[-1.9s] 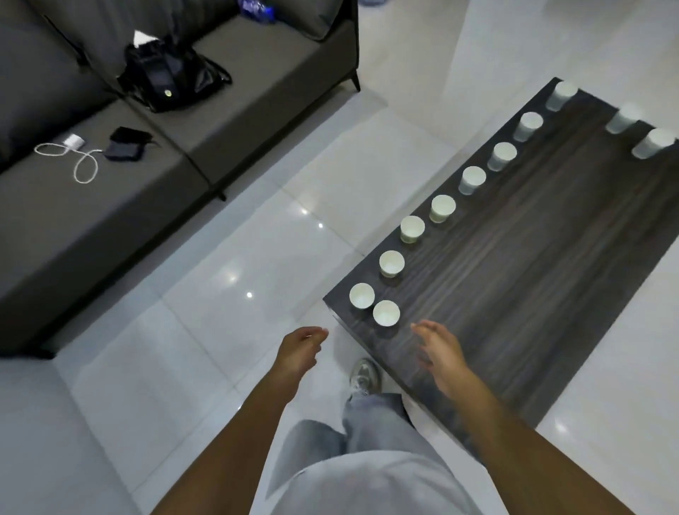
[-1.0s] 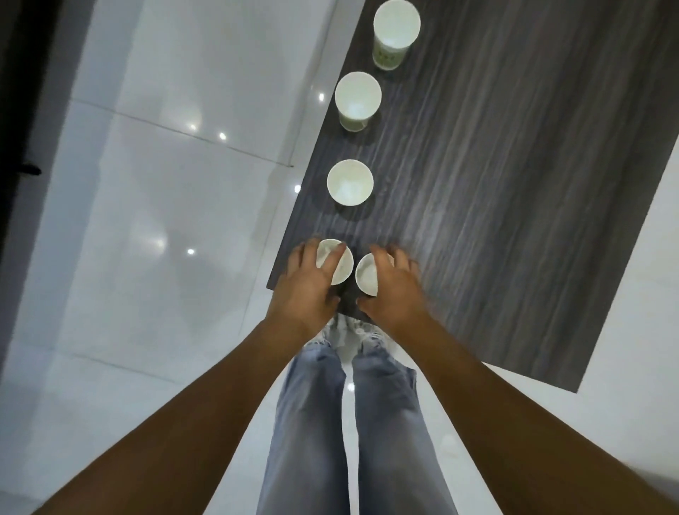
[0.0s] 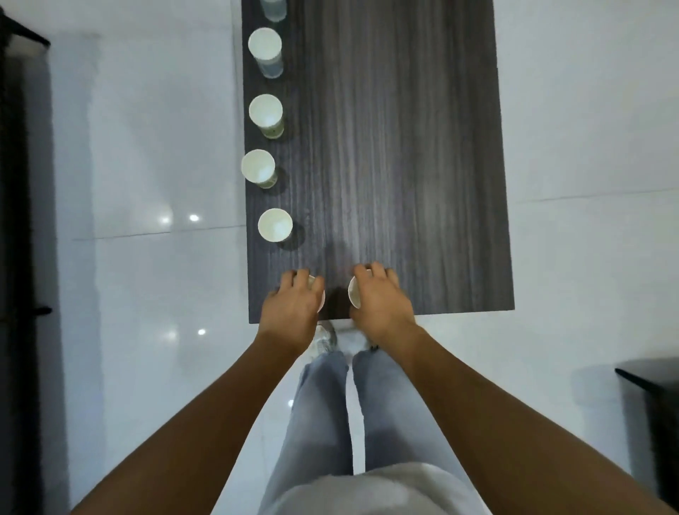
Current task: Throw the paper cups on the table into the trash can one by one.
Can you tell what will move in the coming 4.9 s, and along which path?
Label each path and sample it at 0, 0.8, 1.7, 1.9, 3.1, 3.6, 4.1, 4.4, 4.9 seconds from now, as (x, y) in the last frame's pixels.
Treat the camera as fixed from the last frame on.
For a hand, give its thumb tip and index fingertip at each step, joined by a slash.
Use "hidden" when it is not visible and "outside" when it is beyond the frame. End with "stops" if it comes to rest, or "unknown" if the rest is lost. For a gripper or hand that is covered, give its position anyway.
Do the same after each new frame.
white paper cup: (317, 294) outside outside outside outside outside outside outside outside
white paper cup: (355, 292) outside outside outside outside outside outside outside outside
left hand: (314, 313)/(318, 276) outside outside outside outside outside outside outside outside
right hand: (351, 308)/(352, 267) outside outside outside outside outside outside outside outside

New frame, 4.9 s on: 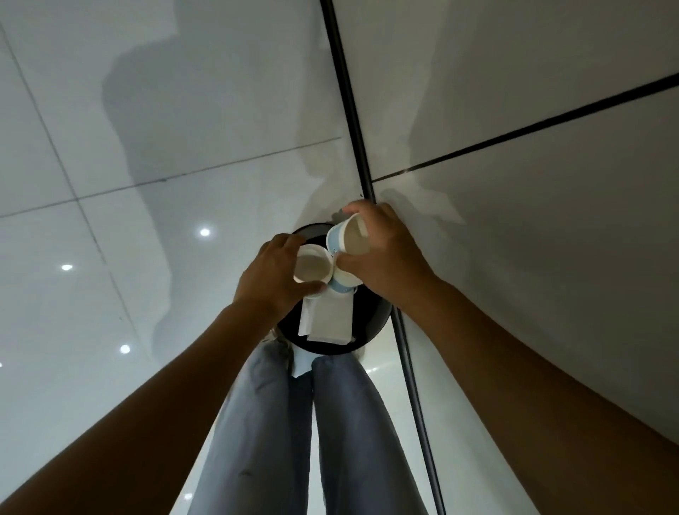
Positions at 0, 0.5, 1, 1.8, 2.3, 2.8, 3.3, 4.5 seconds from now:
white paper cup: (313, 265) (296, 284) hidden hidden hidden hidden hidden hidden
white paper cup: (347, 238) (293, 258) (303, 269) (304, 290) stops
left hand: (325, 286)/(306, 236) (258, 292)/(239, 250) (272, 299)/(254, 260) unknown
right hand: (333, 255)/(344, 205) (287, 268)/(286, 221) (298, 290)/(290, 234) unknown

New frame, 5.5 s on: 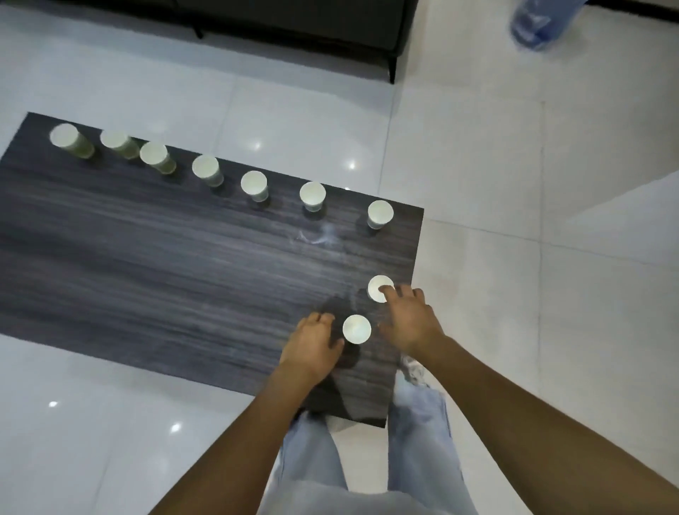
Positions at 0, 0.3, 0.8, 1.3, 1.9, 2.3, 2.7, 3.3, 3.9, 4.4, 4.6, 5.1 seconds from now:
white paper cup: (356, 329) (357, 330) (355, 330) (362, 364) (321, 514) outside outside outside outside outside outside outside
white paper cup: (380, 289) (379, 291) (379, 297) (379, 327) (314, 442) outside outside outside outside outside outside outside
left hand: (341, 335)/(330, 312) (364, 335)/(346, 317) (375, 338)/(362, 308) (370, 377)/(359, 352) outside outside outside outside outside unknown
right hand: (382, 318)/(383, 288) (390, 299)/(380, 274) (384, 309)/(365, 286) (387, 343)/(365, 322) (355, 495)/(294, 501) outside outside outside unknown

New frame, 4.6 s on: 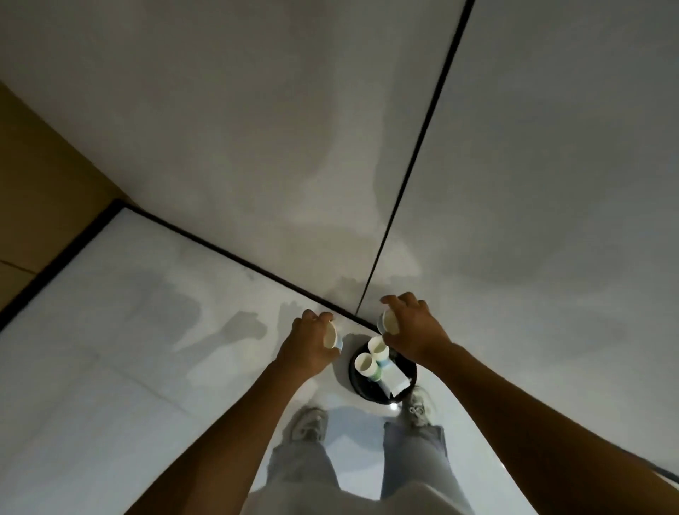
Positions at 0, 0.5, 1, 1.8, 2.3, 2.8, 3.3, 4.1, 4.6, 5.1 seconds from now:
white paper cup: (332, 337) (357, 352) (355, 349) (370, 364) (366, 361) (370, 366) stops
white paper cup: (388, 323) (392, 311) (382, 324) (375, 337) (377, 352) stops
left hand: (338, 346)/(332, 313) (372, 356)/(340, 335) (364, 349)/(337, 339) (377, 365)/(355, 353) (375, 371)/(351, 359) (352, 376)/(329, 368) outside unknown
right hand: (385, 333)/(383, 296) (395, 323)/(378, 296) (382, 334)/(370, 313) (375, 345)/(364, 327) (377, 360)/(364, 340) (365, 353)/(346, 341) (368, 484)/(328, 487) unknown

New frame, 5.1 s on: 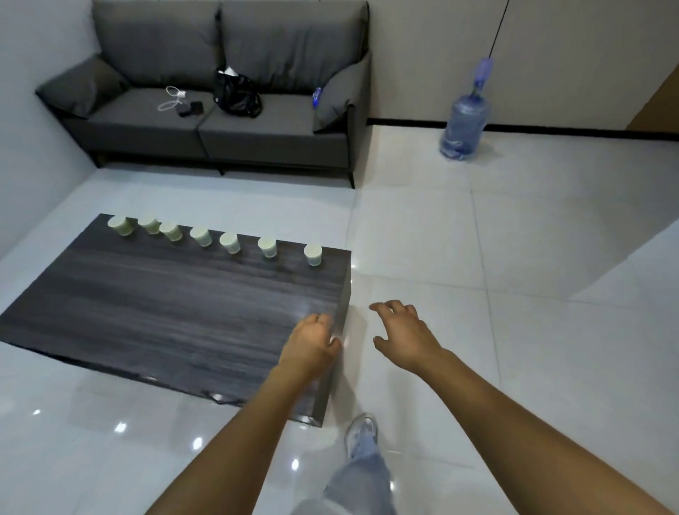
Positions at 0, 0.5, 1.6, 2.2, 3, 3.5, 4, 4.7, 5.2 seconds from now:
white paper cup: (313, 254) (313, 254) (313, 254) (313, 251) (323, 266) (375, 304) (459, 419) outside hidden
white paper cup: (267, 246) (267, 246) (267, 246) (268, 245) (286, 252) (326, 302) (391, 420) outside hidden
left hand: (337, 336)/(326, 320) (344, 225)/(332, 222) (283, 203)/(273, 212) (304, 234)/(298, 244) (327, 247)/(310, 255) (379, 282)/(369, 298) (464, 390)/(466, 426) outside unknown
right hand: (378, 333)/(373, 300) (379, 215)/(370, 197) (281, 177)/(263, 178) (271, 223)/(256, 231) (290, 238)/(275, 249) (336, 276)/(322, 295) (407, 388)/(402, 431) outside unknown

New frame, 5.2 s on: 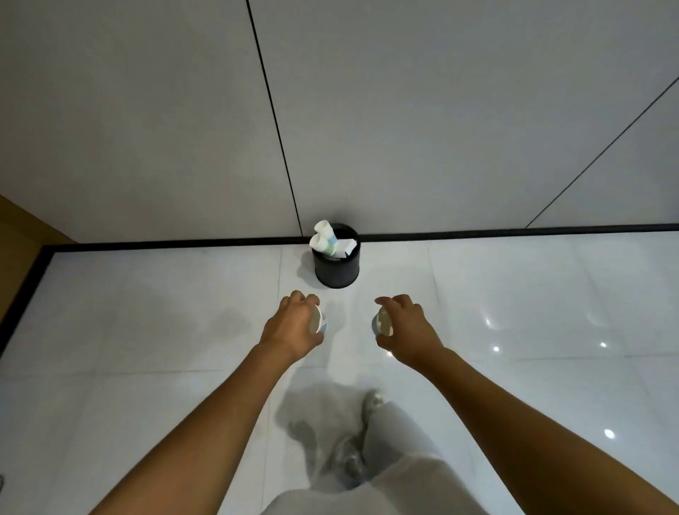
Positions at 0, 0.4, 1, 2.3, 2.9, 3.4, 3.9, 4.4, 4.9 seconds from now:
white paper cup: (317, 320) (298, 221) (272, 187) (317, 235) (317, 239) (311, 235) hidden hidden hidden
white paper cup: (382, 323) (345, 214) (306, 164) (316, 212) (319, 227) (318, 226) (311, 181) hidden hidden
left hand: (321, 329)/(315, 300) (302, 226)/(295, 210) (278, 184)/(260, 182) (324, 231)/(309, 234) (325, 239)/(307, 241) (312, 241)/(296, 243) (299, 221)/(280, 229) (470, 308)/(469, 342) outside
right hand: (378, 335)/(379, 297) (342, 222)/(340, 199) (305, 169)/(300, 156) (317, 214)/(306, 209) (319, 233)/(309, 227) (323, 228)/(308, 223) (303, 213)/(284, 217) (443, 301)/(434, 333) outside

